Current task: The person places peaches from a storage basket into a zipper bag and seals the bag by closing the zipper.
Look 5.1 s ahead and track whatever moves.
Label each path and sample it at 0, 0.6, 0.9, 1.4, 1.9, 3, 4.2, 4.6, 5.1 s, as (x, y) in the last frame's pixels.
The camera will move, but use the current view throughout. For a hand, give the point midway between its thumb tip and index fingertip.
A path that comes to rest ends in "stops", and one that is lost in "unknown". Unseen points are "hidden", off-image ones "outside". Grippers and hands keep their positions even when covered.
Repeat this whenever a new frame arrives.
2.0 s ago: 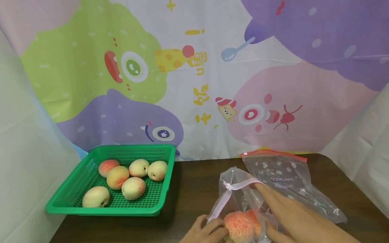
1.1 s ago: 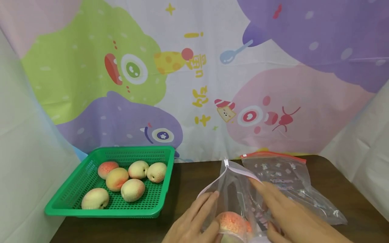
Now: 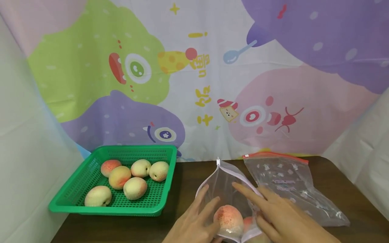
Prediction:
clear zipper bag with pale pink zipper: (231, 202) (238, 203) (244, 203) (239, 205) (239, 205) (221, 214) (218, 212) stops
left hand: (218, 222) (220, 224) (222, 227) (223, 229) (215, 230) (196, 229) (195, 216) (182, 206) (171, 194)
right hand: (241, 196) (247, 197) (255, 187) (248, 195) (251, 191) (233, 206) (227, 210) stops

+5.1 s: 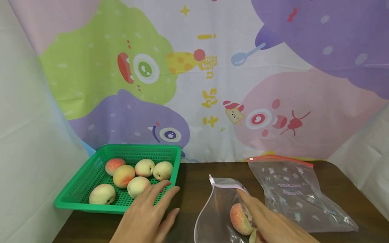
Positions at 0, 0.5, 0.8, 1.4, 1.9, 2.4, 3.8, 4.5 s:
left hand: (177, 194) (173, 187) (167, 183) (155, 175) (154, 175) (152, 173) (149, 175) (147, 182)

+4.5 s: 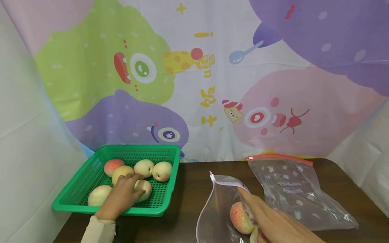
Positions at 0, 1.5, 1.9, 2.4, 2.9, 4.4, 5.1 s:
pale peach with pink blush: (141, 190) (143, 188) (143, 188) (144, 186) (145, 184) (153, 185) (165, 176)
left hand: (146, 183) (150, 182) (150, 181) (151, 180) (153, 178) (158, 180) (168, 175)

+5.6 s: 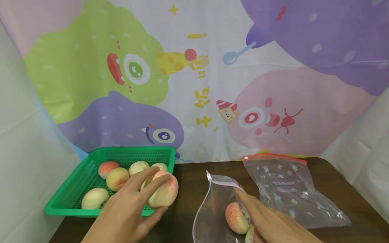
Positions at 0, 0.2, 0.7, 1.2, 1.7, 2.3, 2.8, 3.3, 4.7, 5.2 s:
clear zipper bag with pale pink zipper: (221, 211) (220, 212) (219, 212) (224, 212) (227, 212) (230, 213) (229, 215) (229, 217) (240, 213) (237, 210)
pale peach with pink blush: (161, 190) (163, 195) (173, 205) (192, 217) (205, 224) (210, 225) (212, 231) (215, 234) (236, 232) (236, 232)
left hand: (168, 190) (171, 195) (183, 205) (203, 224) (217, 228) (218, 222) (220, 231) (219, 239) (221, 228) (206, 211)
right hand: (234, 208) (231, 209) (230, 212) (229, 213) (231, 212) (232, 215) (231, 215) (230, 218) unknown

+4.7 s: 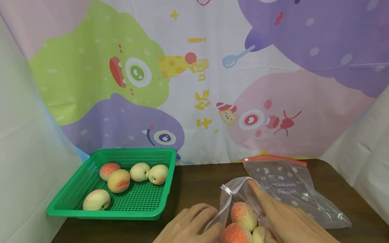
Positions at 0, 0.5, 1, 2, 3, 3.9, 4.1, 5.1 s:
clear zipper bag with pale pink zipper: (240, 213) (237, 211) (236, 210) (234, 210) (233, 210) stops
left hand: (221, 228) (207, 212) (207, 208) (187, 185) (166, 169) (167, 159) (166, 160) (163, 170)

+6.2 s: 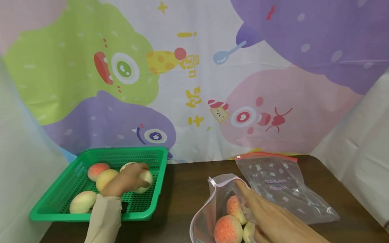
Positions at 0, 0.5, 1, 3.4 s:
pale yellow peach: (142, 181) (143, 172) (142, 173) (157, 184)
left hand: (151, 175) (151, 167) (150, 167) (165, 180)

